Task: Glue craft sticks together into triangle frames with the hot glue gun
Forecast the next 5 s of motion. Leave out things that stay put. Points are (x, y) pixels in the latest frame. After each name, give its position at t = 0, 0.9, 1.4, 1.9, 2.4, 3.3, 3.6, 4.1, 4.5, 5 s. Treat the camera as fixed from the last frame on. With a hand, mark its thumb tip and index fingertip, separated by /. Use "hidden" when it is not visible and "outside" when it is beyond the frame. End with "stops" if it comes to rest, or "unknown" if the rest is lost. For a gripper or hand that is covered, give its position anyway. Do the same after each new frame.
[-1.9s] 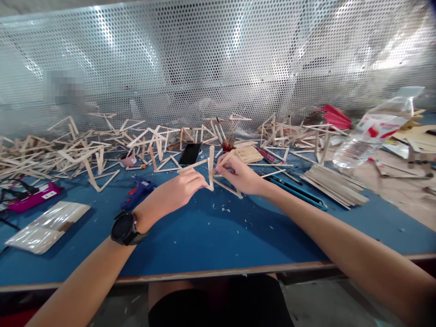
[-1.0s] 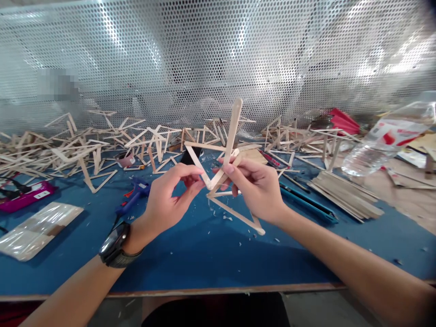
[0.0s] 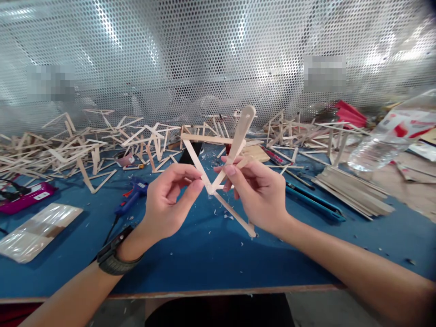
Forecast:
craft stick frame of two joined triangles: (217, 177) (217, 173) (219, 173) (218, 176) (215, 193) (218, 176) (218, 177) (220, 185) (220, 183) (228, 173)
single wooden craft stick: (240, 134) (235, 138) (241, 142) (272, 152) (304, 168) (246, 157) (234, 151) (296, 178) (283, 183) (299, 125)
left hand: (203, 182)/(200, 178) (207, 185)/(210, 182) (207, 187)/(210, 183) (212, 199)/(213, 196) (217, 222)/(217, 211) (212, 183)/(216, 188) (208, 177)/(213, 182) (205, 183)/(210, 194) (207, 185)/(215, 191) (209, 182)/(212, 171)
right hand: (228, 169)/(219, 164) (229, 168)/(222, 163) (230, 168)/(223, 163) (230, 173)/(224, 172) (228, 187)/(222, 187) (226, 168)/(224, 176) (224, 167)/(220, 170) (236, 179)/(227, 157) (234, 181)/(225, 156) (242, 158)/(232, 158)

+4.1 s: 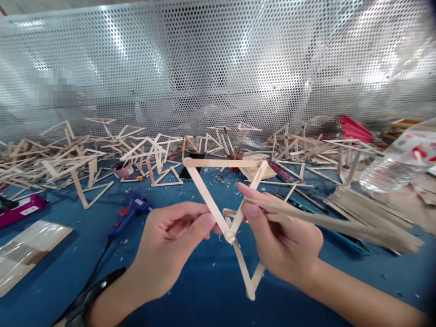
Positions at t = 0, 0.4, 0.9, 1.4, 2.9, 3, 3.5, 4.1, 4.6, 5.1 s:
craft stick frame of two joined triangles: (230, 218) (230, 217) (239, 203) (239, 198) (231, 206) (230, 207) (228, 208) (234, 195) (236, 192) (227, 199)
single wooden craft stick: (327, 222) (314, 229) (327, 157) (279, 148) (272, 157) (276, 158) (284, 165) (270, 151) (266, 156) (259, 160)
left hand: (213, 216)/(217, 228) (215, 218)/(224, 228) (215, 208)/(218, 193) (221, 207)/(224, 216) (229, 227)/(231, 213) (234, 232)/(234, 218) (233, 223)/(234, 230) (215, 201)/(219, 211) (230, 221)/(230, 222) (235, 222)/(232, 237)
right hand: (248, 209)/(239, 186) (246, 211)/(237, 185) (256, 187)/(243, 184) (252, 176)/(239, 173) (242, 187)/(227, 184) (243, 188)/(227, 185) (244, 193)/(229, 198) (245, 173)/(232, 173) (244, 171)/(237, 170) (237, 179)/(228, 177)

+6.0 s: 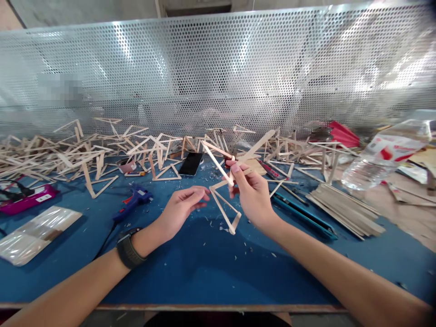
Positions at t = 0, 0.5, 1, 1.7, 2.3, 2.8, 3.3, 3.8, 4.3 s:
single wooden craft stick: (257, 146) (258, 146) (255, 147) (251, 152) (244, 155) (242, 157) (250, 155) (252, 154) (255, 154)
left hand: (206, 191)/(208, 200) (204, 187)/(203, 199) (198, 185)/(197, 194) (219, 218)/(226, 206) (236, 237)/(238, 226) (231, 230)/(240, 230) (222, 219)/(229, 221) (220, 214)/(221, 221) (206, 192)/(206, 210)
right hand: (233, 164)/(226, 165) (235, 163)/(227, 163) (234, 163)/(227, 163) (233, 164)/(228, 164) (226, 169)/(222, 168) (224, 170)/(219, 170) (228, 168)/(224, 166) (231, 166)/(227, 164) (229, 173)/(220, 172)

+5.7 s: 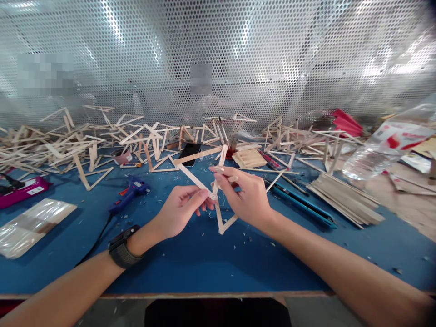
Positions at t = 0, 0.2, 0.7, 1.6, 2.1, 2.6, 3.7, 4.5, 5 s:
single wooden craft stick: (225, 174) (220, 175) (218, 175) (217, 176) (218, 175) (217, 174) (218, 173) (214, 175) (214, 174)
left hand: (209, 191)/(215, 204) (210, 193)/(214, 207) (213, 197)/(215, 207) (214, 198)/(216, 210) (215, 200)/(217, 208) (214, 198)/(216, 208) (214, 196)/(217, 207) (217, 200)/(217, 209) (217, 203)/(218, 213)

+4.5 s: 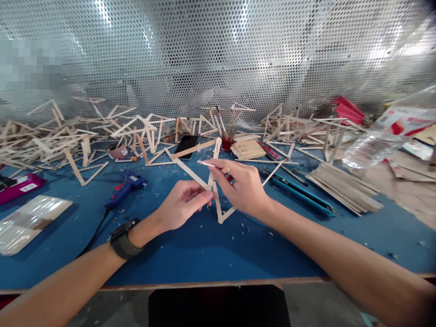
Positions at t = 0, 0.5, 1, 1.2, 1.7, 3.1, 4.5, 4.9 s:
single wooden craft stick: (211, 166) (211, 165) (211, 166) (212, 157) (212, 153) (210, 157) hidden hidden
left hand: (214, 192)/(215, 201) (215, 195)/(216, 205) (217, 195)/(211, 207) (216, 192)/(211, 206) (209, 187)/(212, 202) (208, 185)/(212, 204) (182, 169)/(189, 172) (184, 170)/(186, 166)
right hand: (214, 169)/(204, 162) (213, 171)/(202, 166) (214, 169)/(203, 163) (214, 169)/(205, 167) (213, 169)/(209, 177) (212, 171)/(205, 174) (219, 164)/(211, 158) (218, 175)/(210, 171)

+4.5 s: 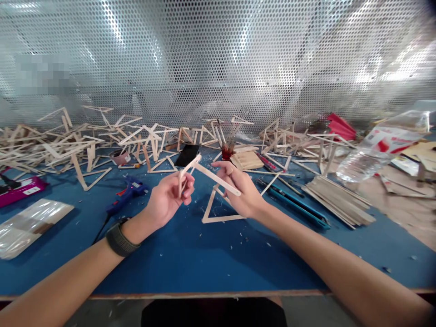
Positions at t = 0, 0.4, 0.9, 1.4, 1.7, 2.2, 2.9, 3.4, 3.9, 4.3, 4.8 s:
craft stick frame of two joined triangles: (211, 183) (210, 181) (209, 179) (206, 179) (204, 186) (203, 185) (210, 181) (219, 184) (211, 184) (204, 181) (201, 176)
single wooden craft stick: hidden hidden (219, 176) (215, 176) hidden hidden hidden hidden (215, 188) (217, 183) (218, 179)
left hand: (185, 178)/(191, 181) (186, 179)/(189, 175) (183, 176)/(188, 173) (182, 173)/(187, 163) (184, 176)/(193, 163) (199, 183)/(196, 168) (198, 186)/(203, 169) (192, 178)/(191, 176) (202, 187)/(201, 189) (195, 179)/(195, 179) (190, 175)/(194, 169)
right hand: (220, 174)/(211, 168) (218, 184)/(211, 181) (220, 186)/(215, 185) (216, 189)/(212, 189) (210, 195)/(208, 196) (209, 196)/(210, 199) (208, 187)/(212, 185) (211, 185)/(216, 197) (204, 198)/(209, 208) (207, 192)/(209, 200) (213, 181)/(220, 193)

